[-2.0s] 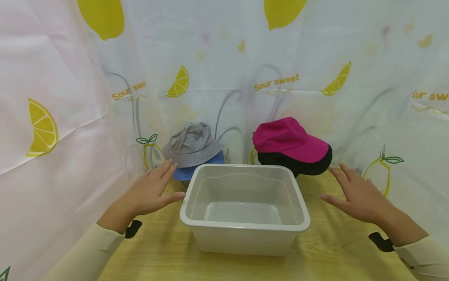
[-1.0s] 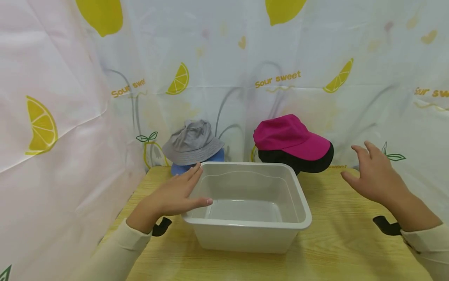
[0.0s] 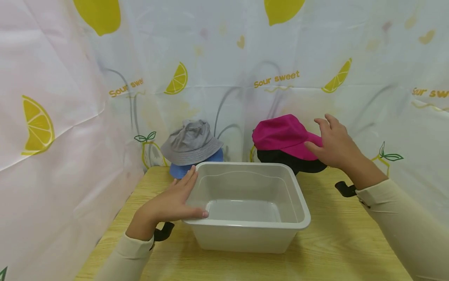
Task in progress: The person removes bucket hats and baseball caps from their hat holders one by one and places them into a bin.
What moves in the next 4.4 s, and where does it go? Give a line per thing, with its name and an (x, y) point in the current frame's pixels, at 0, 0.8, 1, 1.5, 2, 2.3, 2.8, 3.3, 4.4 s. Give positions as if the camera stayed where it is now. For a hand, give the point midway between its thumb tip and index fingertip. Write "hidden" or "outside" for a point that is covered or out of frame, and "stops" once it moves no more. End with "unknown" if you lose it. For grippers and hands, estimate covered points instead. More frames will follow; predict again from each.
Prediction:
magenta baseball cap: (286, 136) (286, 136) (286, 136) (278, 134) (277, 135) (277, 135) (276, 134) (276, 131) (277, 138)
right hand: (308, 131) (284, 125) (282, 123) (274, 126) (273, 132) (274, 133) (275, 132) (278, 130) (274, 127)

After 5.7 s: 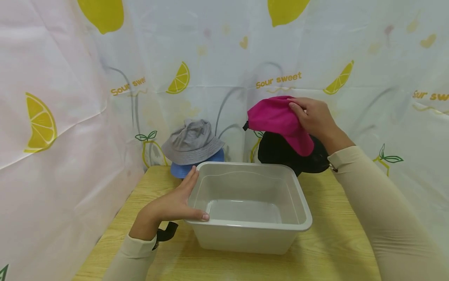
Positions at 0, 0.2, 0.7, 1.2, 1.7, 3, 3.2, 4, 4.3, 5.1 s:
magenta baseball cap: (279, 120) (276, 121) (268, 127) (258, 138) (252, 150) (242, 187) (242, 189) (241, 201) (239, 204) (232, 208)
right hand: (286, 102) (283, 102) (274, 107) (262, 117) (255, 129) (236, 166) (234, 168) (229, 183) (228, 189) (230, 201)

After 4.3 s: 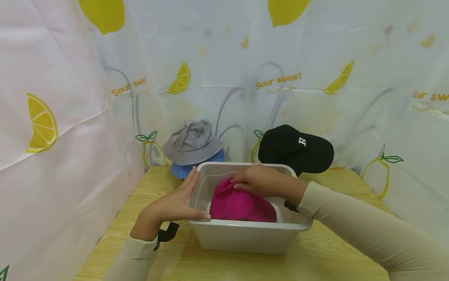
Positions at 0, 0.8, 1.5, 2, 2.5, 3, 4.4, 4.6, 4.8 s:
magenta baseball cap: (240, 205) (233, 208) (230, 209) (228, 211) (227, 213) (227, 213) (236, 208) stops
right hand: (228, 189) (230, 201) (224, 213) (221, 217) (220, 218) (220, 219) (225, 182) (229, 178) (235, 170)

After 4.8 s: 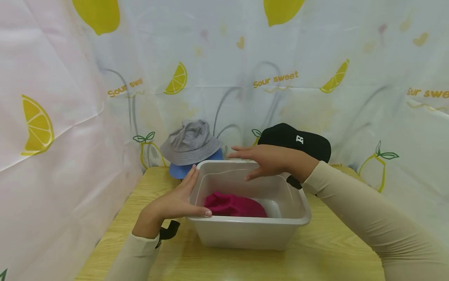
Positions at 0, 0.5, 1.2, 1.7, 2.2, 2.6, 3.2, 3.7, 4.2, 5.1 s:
black baseball cap with white letter logo: (293, 140) (293, 140) (293, 140) (293, 140) (283, 142) (283, 142) (282, 142) (281, 141) (279, 141) (280, 136)
right hand: (233, 169) (248, 144) (265, 134) (267, 136) (270, 139) (270, 140) (271, 140) (272, 139) (272, 137) (274, 130)

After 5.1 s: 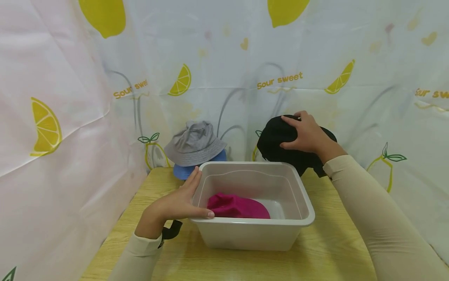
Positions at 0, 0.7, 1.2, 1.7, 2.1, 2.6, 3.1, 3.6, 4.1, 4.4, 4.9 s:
black baseball cap with white letter logo: (283, 138) (281, 132) (275, 133) (265, 142) (257, 152) (248, 166) (244, 175) (242, 183) (244, 192) (243, 196) (239, 198)
right hand: (278, 132) (279, 124) (269, 124) (260, 131) (252, 141) (241, 154) (235, 162) (232, 172) (230, 182) (228, 187) (228, 194)

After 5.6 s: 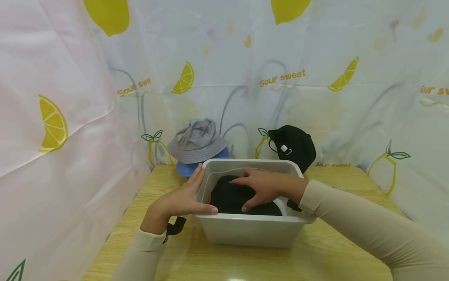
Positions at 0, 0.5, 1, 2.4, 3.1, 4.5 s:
black baseball cap with white letter logo: (241, 197) (239, 199) (234, 203) (232, 207) (246, 204) (246, 204)
right hand: (232, 197) (230, 201) (223, 207) (221, 214) (224, 200) (243, 157)

